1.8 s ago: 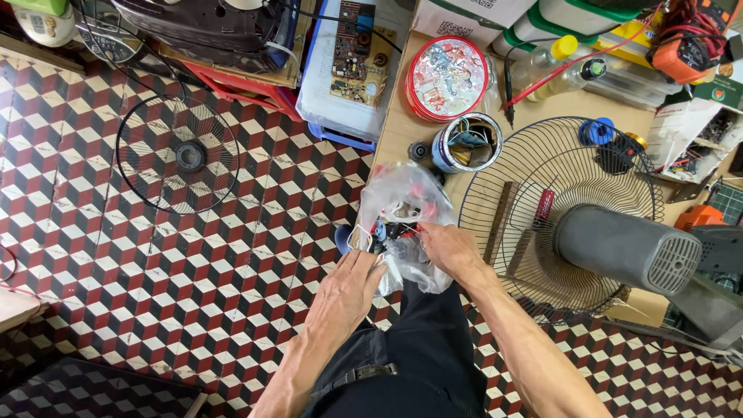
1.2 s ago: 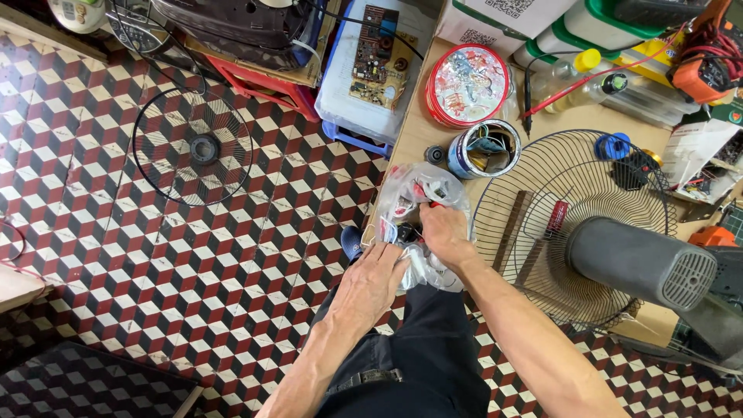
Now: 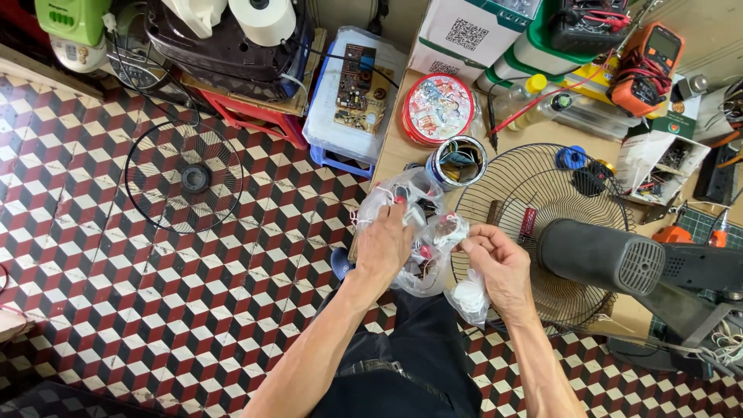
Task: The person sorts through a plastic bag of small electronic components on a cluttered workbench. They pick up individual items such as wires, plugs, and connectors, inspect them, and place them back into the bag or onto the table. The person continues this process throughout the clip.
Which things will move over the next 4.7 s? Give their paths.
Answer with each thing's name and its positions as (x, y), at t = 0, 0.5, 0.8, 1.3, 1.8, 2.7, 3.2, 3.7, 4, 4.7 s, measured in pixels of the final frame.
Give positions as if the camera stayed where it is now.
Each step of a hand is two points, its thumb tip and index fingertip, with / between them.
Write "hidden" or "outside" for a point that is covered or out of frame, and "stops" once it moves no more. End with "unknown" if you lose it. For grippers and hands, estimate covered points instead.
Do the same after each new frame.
white pull-cord switch in small clear bag: (469, 295) (444, 292) (429, 251) (436, 228) (444, 224) (435, 231) (418, 240) (416, 240) (419, 248) (415, 233)
white switch with red knob: (405, 207) (398, 218) (366, 215) (375, 213) (401, 216) (385, 218) stops
left hand: (411, 228)/(401, 208) (398, 231)/(404, 236) (363, 224)/(371, 232) (379, 226)/(386, 228) (408, 240)/(401, 235) (423, 246)/(426, 225) (411, 243)/(410, 228) (409, 246)/(407, 233) (402, 242)/(405, 236) (385, 227)/(407, 227)
right hand: (467, 244)/(464, 231) (433, 239)/(427, 229) (439, 214)/(435, 213) (468, 236)/(461, 219) (482, 243)/(472, 218) (466, 244)/(454, 226) (431, 266)/(428, 252) (433, 260)/(431, 245) (445, 235)/(445, 215) (440, 238)/(436, 234)

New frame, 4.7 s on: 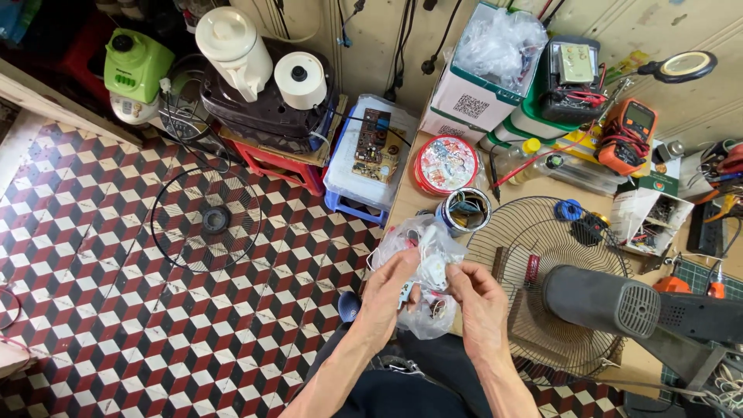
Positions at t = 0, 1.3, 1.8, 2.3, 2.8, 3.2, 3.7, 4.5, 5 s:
white pull-cord switch in small clear bag: (433, 265) (438, 276) (435, 287) (427, 297) (426, 303) (424, 298) (421, 307) (420, 311) (431, 308)
left hand: (409, 257)/(426, 259) (431, 268)/(434, 266) (425, 277)/(428, 269) (428, 270)/(425, 280) (422, 269)/(427, 282) (430, 276)/(424, 279) (426, 293)/(423, 289) (417, 279)/(420, 299) (435, 293)/(434, 301)
right hand: (454, 270)/(450, 267) (456, 283)/(458, 269) (451, 265)/(452, 258) (474, 252)/(462, 255) (450, 264)/(441, 264) (441, 270)/(435, 264) (438, 284)/(436, 281) (438, 287)/(441, 277) (461, 274)/(452, 269)

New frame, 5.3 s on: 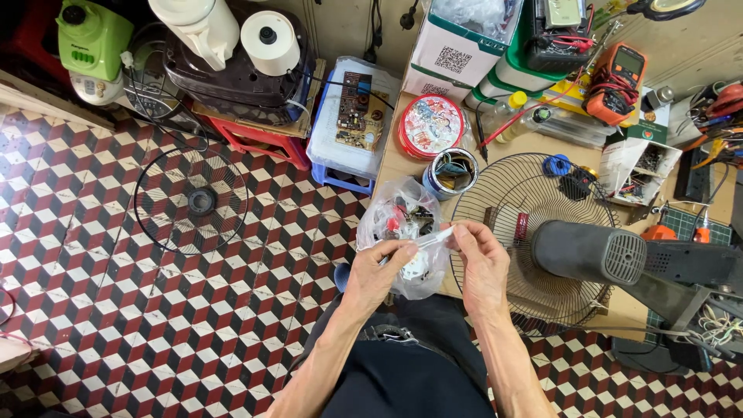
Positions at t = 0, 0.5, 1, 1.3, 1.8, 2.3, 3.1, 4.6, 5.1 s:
white pull-cord switch in small clear bag: (414, 262) (405, 246) (427, 243) (420, 246) (421, 236) (415, 227) (419, 216) (415, 230) (413, 240)
left hand: (412, 251)/(416, 248) (387, 239)/(391, 247) (412, 232)/(411, 228) (432, 241)/(427, 231) (420, 225)/(429, 218) (414, 206)/(413, 216) (410, 188)/(408, 198) (430, 237)/(420, 230) (423, 251)/(414, 232)
right hand: (458, 230)/(451, 227) (551, 222)/(536, 221) (453, 243)/(445, 239) (439, 248)/(442, 247) (435, 246)/(434, 253) (425, 248)/(432, 260) (458, 241)/(450, 251) (461, 237)/(459, 226) (431, 231)/(430, 230)

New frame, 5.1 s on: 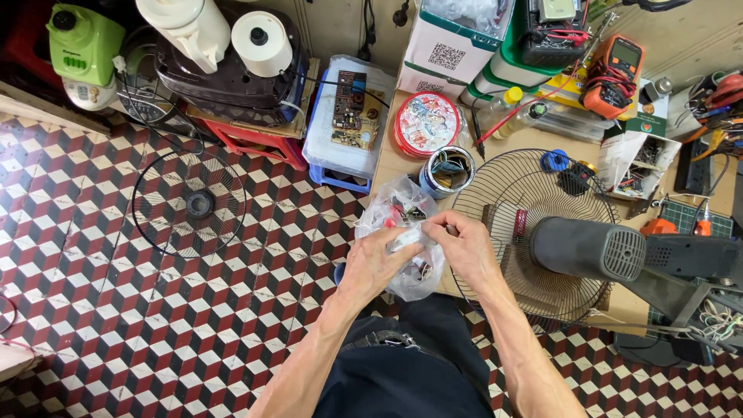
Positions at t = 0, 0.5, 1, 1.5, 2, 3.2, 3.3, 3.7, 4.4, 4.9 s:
large clear plastic bag of components: (401, 236) (401, 236) (401, 236) (401, 236) (384, 225) (395, 227) (395, 227) (393, 222) (392, 229) (392, 229)
white pull-cord switch in small clear bag: (407, 239) (415, 267) (368, 237) (378, 249) (384, 241) (385, 239) hidden hidden hidden hidden
left hand: (418, 250)/(409, 231) (424, 279)/(416, 266) (363, 239)/(370, 249) (368, 239)/(370, 248) (389, 244)/(381, 243) (392, 241)/(385, 235) (409, 235)/(393, 225) (393, 204)/(404, 215) (355, 231)/(361, 223) (379, 251)/(374, 243)
right hand: (426, 229)/(425, 229) (427, 245)/(429, 248) (423, 276)/(419, 279) (415, 252)/(407, 251) (404, 196)/(409, 192) (424, 211)/(422, 215) (427, 211)/(425, 214) (416, 222)/(422, 219) (412, 248)/(407, 238) (388, 253)/(386, 251)

